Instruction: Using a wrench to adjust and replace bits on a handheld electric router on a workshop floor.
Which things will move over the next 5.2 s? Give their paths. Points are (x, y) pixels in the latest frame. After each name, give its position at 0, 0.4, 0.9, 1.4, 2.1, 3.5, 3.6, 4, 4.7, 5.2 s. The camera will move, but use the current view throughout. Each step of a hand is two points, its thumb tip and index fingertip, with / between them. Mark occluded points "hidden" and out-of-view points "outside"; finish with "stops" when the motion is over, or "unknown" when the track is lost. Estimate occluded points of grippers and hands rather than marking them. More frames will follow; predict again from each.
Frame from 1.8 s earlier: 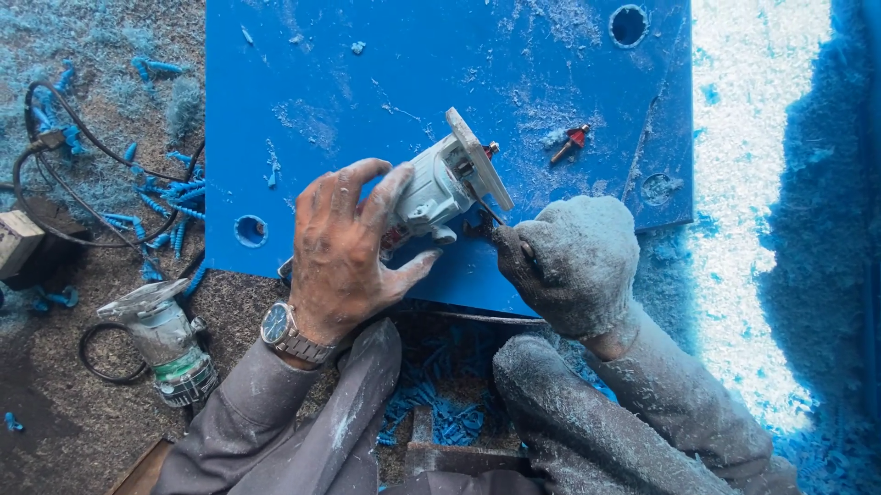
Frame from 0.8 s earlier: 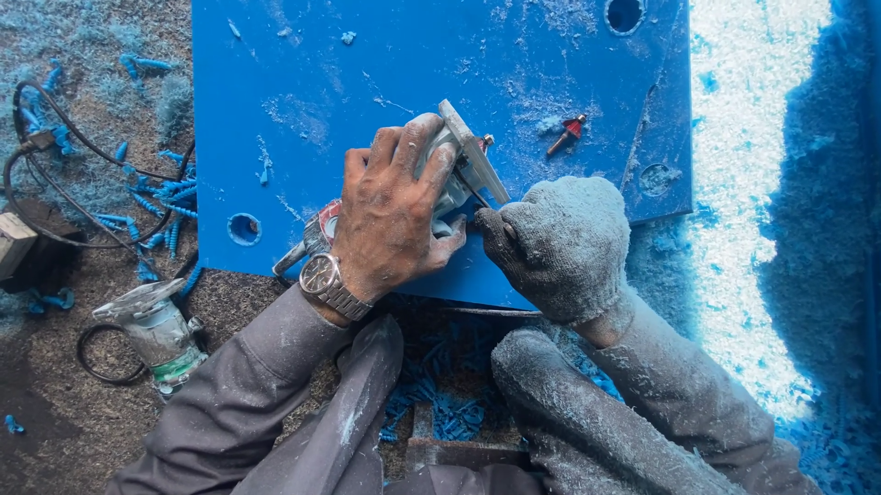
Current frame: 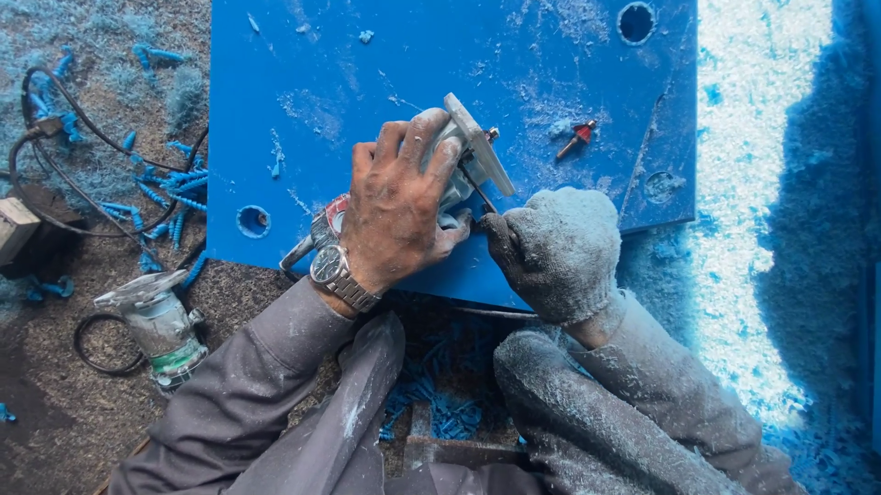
red and grey trim router: (432, 182) (429, 184) (400, 181) (400, 181) (400, 181) (400, 181) (400, 181) (403, 181) (409, 188) (419, 192)
small steel open-end wrench: (480, 194) (505, 208) (559, 234) (554, 261) (544, 275) (504, 268) (504, 266) (521, 229) (479, 203) (479, 207)
left hand: (461, 226)/(456, 141) (467, 231)/(457, 141) (484, 269)/(474, 221) (479, 275)/(481, 246) (470, 273)/(478, 239) (448, 232)/(468, 216) (447, 231)/(472, 217) (398, 201)/(405, 165) (437, 247)/(395, 157) (423, 238)/(409, 161)
right hand: (487, 225)/(499, 234) (520, 233)/(533, 255) (627, 231)/(588, 256) (597, 278)/(573, 267) (538, 286)/(560, 250) (536, 263)/(545, 321) (534, 261)/(548, 320) (544, 255)/(543, 283) (489, 236)/(528, 253) (474, 231)/(514, 248)

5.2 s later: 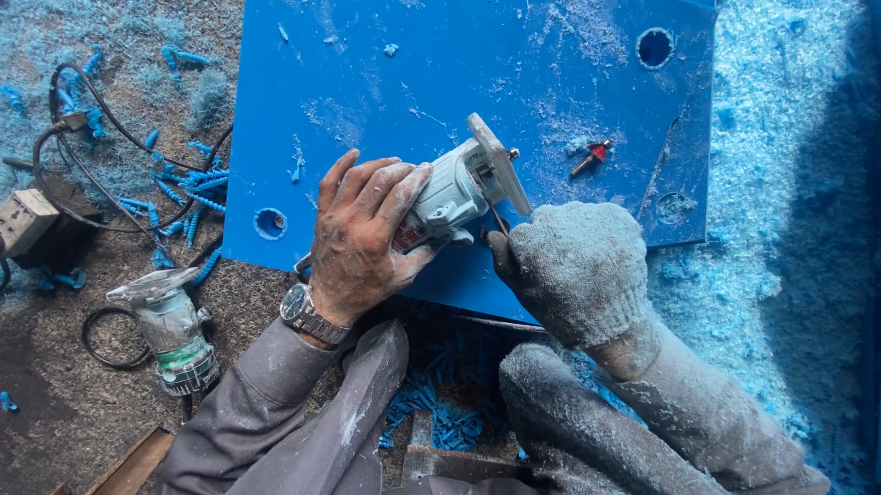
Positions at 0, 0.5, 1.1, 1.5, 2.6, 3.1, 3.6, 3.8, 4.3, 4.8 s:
black open-end wrench: hidden hidden hidden (528, 275) (544, 237) (559, 228) (573, 231) (522, 230) (501, 224) (439, 186)
left hand: (436, 245)/(427, 169) (470, 262)/(451, 193) (497, 241)/(510, 261) (498, 240)/(507, 245) (493, 231)/(507, 236) (492, 231)/(505, 237) (499, 233)/(501, 249) (511, 242)/(504, 239) stops
right hand: (489, 241)/(528, 260) (488, 237)/(529, 258) (499, 267)/(516, 256) (515, 292)/(528, 250) (576, 243)/(644, 209) (585, 242)/(627, 215) (629, 248)/(636, 231) (565, 247)/(574, 227) (548, 244)/(559, 227) (506, 190)/(505, 173)

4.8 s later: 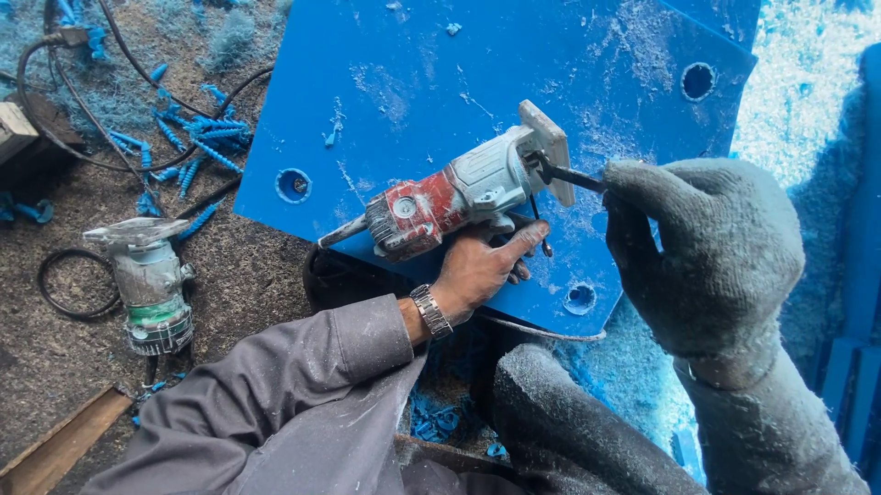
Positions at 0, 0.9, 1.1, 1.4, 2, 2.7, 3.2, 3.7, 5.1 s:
red and grey trim router: (467, 183) (467, 183) (463, 180) (457, 175) (455, 166) (466, 190) stops
small steel open-end wrench: (535, 212) (531, 207) (527, 203) (518, 201) (507, 192) (519, 219) (523, 214) (524, 213) (530, 221)
black open-end wrench: (581, 180) (548, 201) (541, 196) (530, 193) (518, 190) (548, 241) (549, 184) (534, 173) (559, 200)
left hand: (542, 247)/(529, 240) (534, 233)/(521, 259) (531, 245)/(535, 238) (520, 243)/(547, 206) (532, 212)/(527, 229) (525, 231)/(528, 258) (526, 234)/(527, 257) (527, 233)/(527, 258) (533, 243)/(530, 268)
right hand: (601, 196)/(613, 178) (558, 242)/(570, 248) (545, 253)/(560, 251) (541, 259)/(553, 257) (536, 245)/(544, 248) (566, 288)/(577, 296) (569, 202)/(621, 243) (555, 194)/(618, 244) (570, 221)/(612, 262)

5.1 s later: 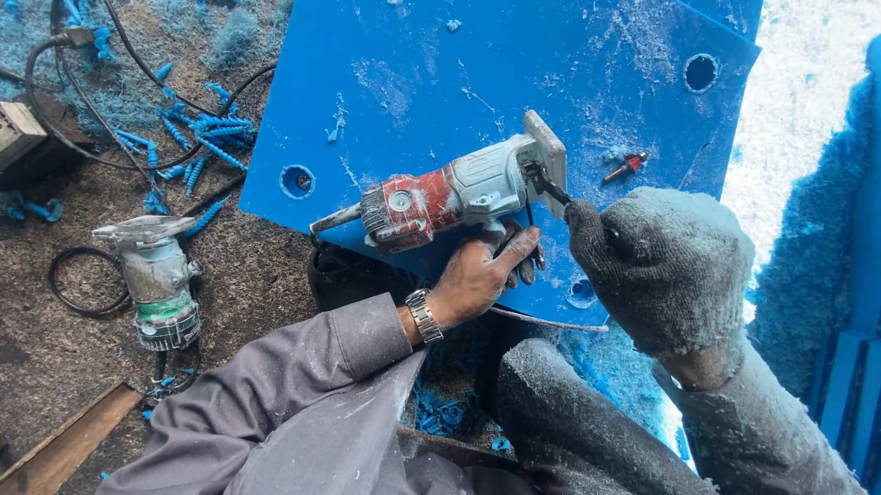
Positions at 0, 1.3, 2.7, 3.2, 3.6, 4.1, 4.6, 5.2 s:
red and grey trim router: (467, 184) (467, 184) (467, 184) (467, 184) (467, 184) (467, 184) (467, 184) (506, 182)
small steel open-end wrench: (530, 216) (532, 217) (534, 220) (533, 218) (545, 228) (542, 227) (562, 226) (562, 226)
black open-end wrench: (557, 194) (560, 203) (554, 177) (556, 224) (567, 240) (577, 269) (577, 255) (582, 231)
left hand: (533, 238)/(531, 263) (534, 237)/(531, 264) (538, 240)/(534, 266) (538, 236)/(535, 267) (537, 240)/(535, 262) (534, 241)/(530, 267) (556, 262)/(535, 217) (541, 227)/(540, 177)
right hand: (569, 214)/(611, 254) (573, 229)/(621, 278) (582, 180)/(612, 191) (557, 256)/(597, 289) (569, 287)/(595, 312) (570, 311)/(595, 333) (579, 304)/(600, 308) (570, 262)/(581, 266)

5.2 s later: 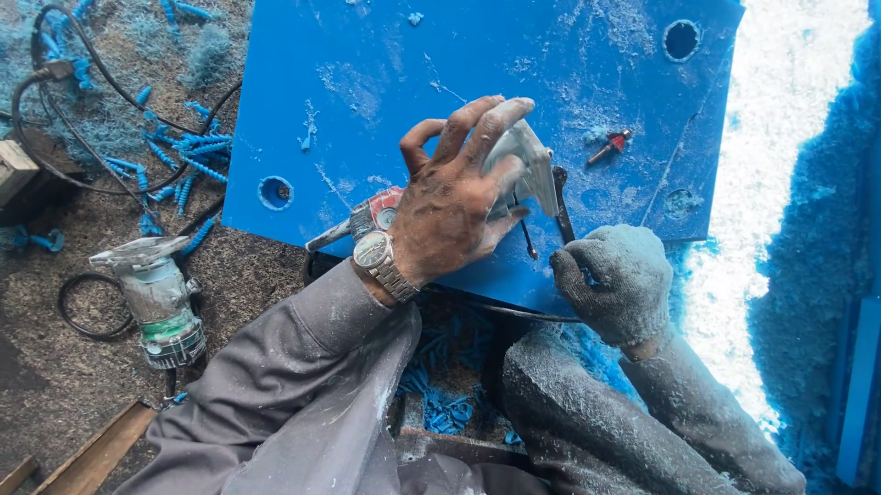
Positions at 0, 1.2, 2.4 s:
red and grey trim router: (461, 186) (443, 175) (452, 193)
left hand: (521, 224)/(514, 173) (441, 234)/(438, 118) (416, 230)/(472, 145)
right hand: (554, 256)/(565, 259) (529, 121)/(524, 123) (550, 170)/(549, 163)

